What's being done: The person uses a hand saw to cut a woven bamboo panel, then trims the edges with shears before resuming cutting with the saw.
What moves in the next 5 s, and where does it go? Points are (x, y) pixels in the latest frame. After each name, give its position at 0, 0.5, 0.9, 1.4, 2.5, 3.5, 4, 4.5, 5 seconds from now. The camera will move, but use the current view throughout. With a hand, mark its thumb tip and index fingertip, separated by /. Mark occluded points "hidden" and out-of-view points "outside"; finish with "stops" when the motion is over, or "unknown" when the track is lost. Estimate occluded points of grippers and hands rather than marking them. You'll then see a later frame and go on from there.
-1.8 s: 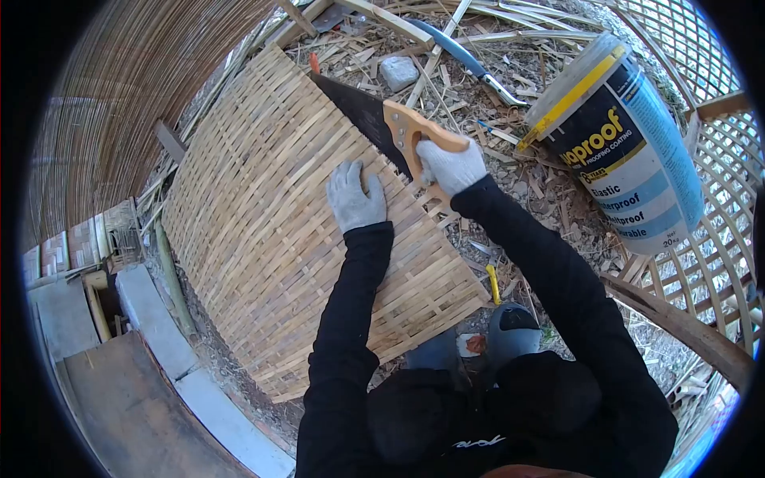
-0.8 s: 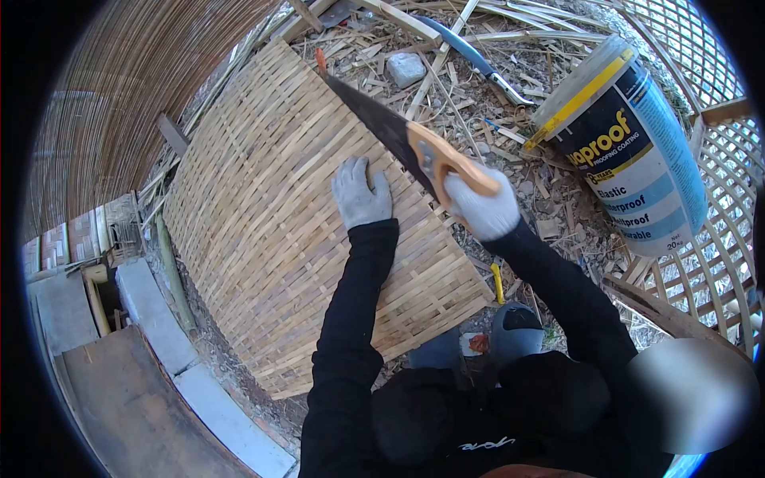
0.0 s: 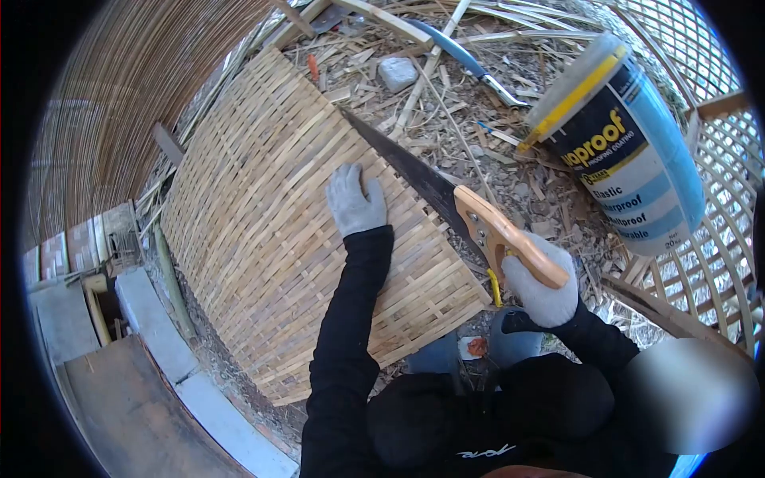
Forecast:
hand saw with wooden handle: (448, 203) (433, 187) (387, 140) (426, 170) (399, 147) (455, 200) (388, 127) (470, 131) (466, 133)
left hand: (373, 180)/(359, 167) (373, 180)/(359, 167) (372, 181)/(359, 167) (373, 179)/(360, 167) (372, 182)/(359, 168) (373, 180)/(359, 168) (372, 181)/(359, 167) (371, 180)/(359, 168) (400, 147)/(388, 128)
right hand: (508, 262)/(504, 238) (488, 238)/(481, 224) (433, 177)/(428, 172) (479, 210)/(469, 206) (446, 186)/(440, 186) (514, 248)/(504, 238) (431, 153)/(424, 153) (484, 204)/(489, 167) (485, 211)/(480, 176)

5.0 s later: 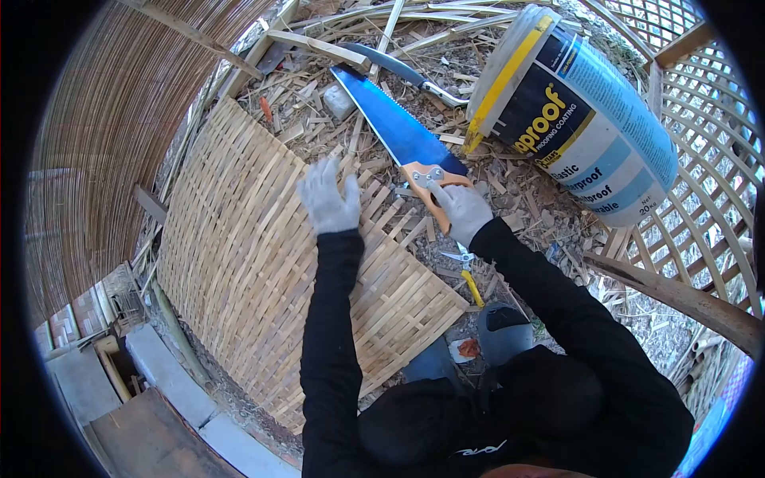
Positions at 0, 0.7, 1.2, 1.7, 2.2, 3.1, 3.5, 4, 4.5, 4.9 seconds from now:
hand saw with wooden handle: (411, 146) (414, 145) (411, 145) (411, 145) (410, 142) (412, 143) (407, 142) (379, 204) (381, 214) (373, 196)
left hand: (348, 176)/(333, 161) (291, 152)/(302, 157) (272, 145)/(287, 153) (320, 165)/(317, 162) (319, 166)/(319, 164) (300, 180)/(274, 169) (329, 218)/(312, 209) stops
right hand: (446, 217)/(433, 185) (447, 218)/(432, 183) (446, 217)/(432, 184) (446, 218)/(433, 187) (447, 218)/(433, 186) (448, 217)/(432, 182) (443, 201)/(441, 166) (438, 251)/(436, 214) (436, 252)/(427, 226) (432, 224)/(426, 223)

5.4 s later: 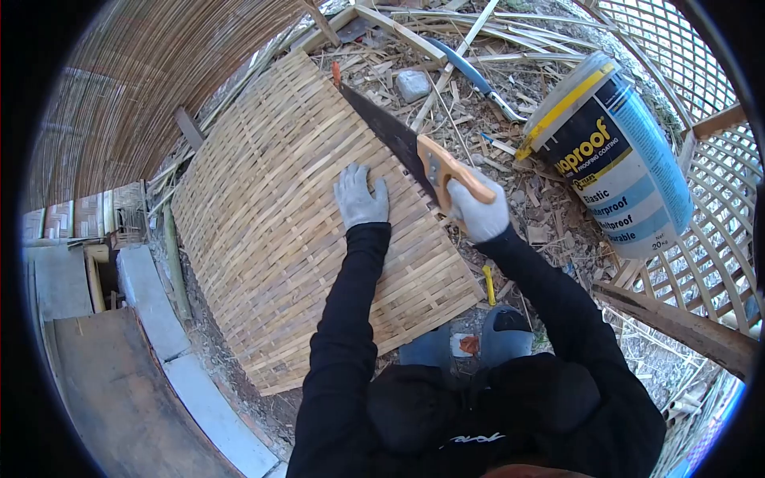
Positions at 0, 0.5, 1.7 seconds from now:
hand saw with wooden handle: (411, 148) (485, 199) (456, 201)
right hand: (453, 190)/(451, 173) (517, 299)/(513, 260) (484, 93)/(498, 89)

